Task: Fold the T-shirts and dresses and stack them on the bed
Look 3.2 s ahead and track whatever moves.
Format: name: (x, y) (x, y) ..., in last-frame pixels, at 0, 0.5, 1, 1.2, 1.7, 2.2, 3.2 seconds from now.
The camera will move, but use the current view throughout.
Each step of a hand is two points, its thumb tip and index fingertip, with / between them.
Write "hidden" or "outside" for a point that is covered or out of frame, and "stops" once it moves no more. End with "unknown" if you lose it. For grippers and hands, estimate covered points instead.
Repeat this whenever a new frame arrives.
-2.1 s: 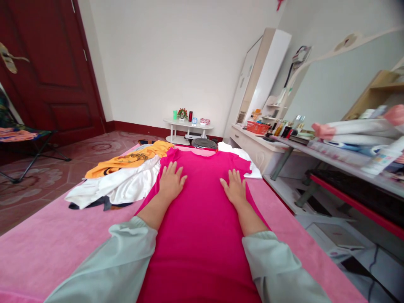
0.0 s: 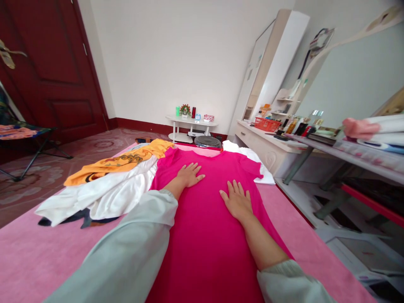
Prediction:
left hand: (205, 176)/(201, 167) (199, 174)/(200, 168) (196, 171)/(198, 166) (196, 172)/(198, 167) (180, 158)/(170, 145) (197, 179)/(194, 169) (165, 197)/(168, 186)

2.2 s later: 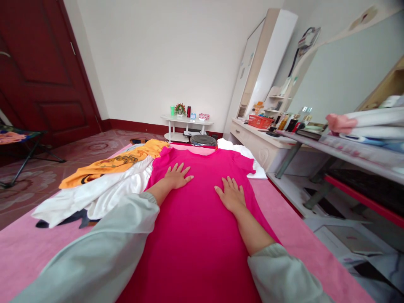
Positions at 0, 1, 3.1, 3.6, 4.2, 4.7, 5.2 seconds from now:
left hand: (193, 177)/(189, 168) (161, 195)/(165, 185) outside outside (153, 273)/(168, 249) (184, 199)/(186, 187) (184, 197)/(187, 185)
right hand: (217, 186)/(224, 178) (216, 190)/(222, 181) outside outside (234, 263)/(218, 239) (216, 195)/(220, 183) (197, 174)/(201, 166)

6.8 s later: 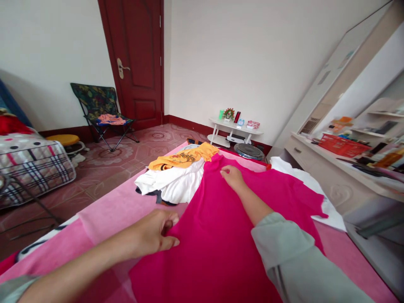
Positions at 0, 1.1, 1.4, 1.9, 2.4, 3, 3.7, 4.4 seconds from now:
magenta T-shirt: (237, 219) (254, 219) (256, 216) (254, 215) (254, 214) (254, 213) (258, 214) (255, 227)
left hand: (180, 243)/(172, 238) (267, 241)/(259, 239) (247, 212)/(243, 197) (249, 213)/(245, 199) (250, 214)/(247, 199) (253, 215)/(251, 204) (251, 220)/(254, 223) (246, 209)/(252, 209)
right hand: (223, 172)/(222, 170) (259, 175)/(258, 175) (244, 181)/(250, 173) (259, 172)/(267, 172) unknown

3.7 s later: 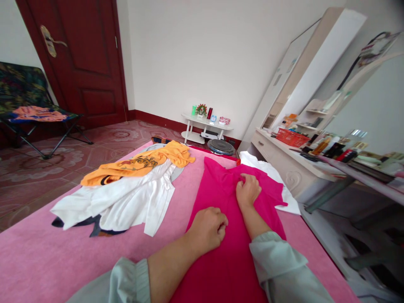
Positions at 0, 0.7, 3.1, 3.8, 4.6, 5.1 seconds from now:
magenta T-shirt: (229, 217) (226, 234) (232, 231) (232, 248) (230, 248) (215, 224)
left hand: (222, 226)/(225, 229) (216, 215)/(223, 214) (232, 232)/(229, 213) (225, 219)/(227, 201) (220, 200)/(217, 184) (224, 176)/(226, 177)
right hand: (241, 181)/(241, 175) (219, 193)/(225, 181) (276, 186)/(276, 188) (265, 235)/(268, 242) outside unknown

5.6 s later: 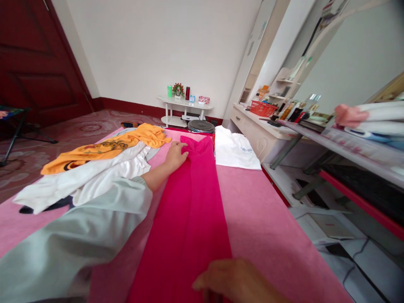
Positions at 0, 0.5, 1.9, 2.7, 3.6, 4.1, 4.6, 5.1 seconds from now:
magenta T-shirt: (194, 190) (194, 190) (196, 180) (199, 181) (190, 189) (184, 193) (173, 224) (191, 190)
left hand: (188, 153)/(189, 147) (203, 188)/(204, 181) (201, 189)/(203, 178) (198, 177)/(199, 174) (166, 207)/(181, 202) (139, 296)/outside (129, 268)/(135, 278) (176, 161)/(175, 150)
right hand: outside (215, 179)/(209, 177) (194, 140)/(193, 139) (206, 145)/(207, 138) (228, 231)/(209, 223) (229, 301)/(203, 293) (228, 264)/(216, 272) (211, 165)/(217, 158)

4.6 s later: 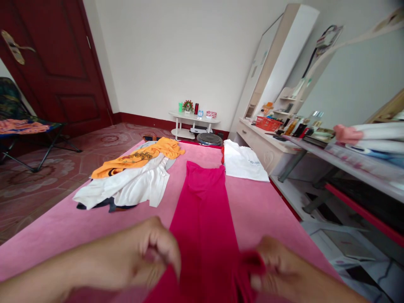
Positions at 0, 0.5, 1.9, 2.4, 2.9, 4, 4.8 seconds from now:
magenta T-shirt: (204, 217) (205, 198) (204, 194) (204, 194) (204, 194) (201, 195) (191, 188)
left hand: (180, 242)/(181, 253) (191, 171)/(190, 162) (201, 171)/(196, 163) unknown
right hand: (248, 245)/(237, 256) (222, 176)/(228, 170) (207, 171)/(211, 166) (210, 178)/(217, 170) (212, 182)/(216, 174) (199, 183)/(203, 178) unknown

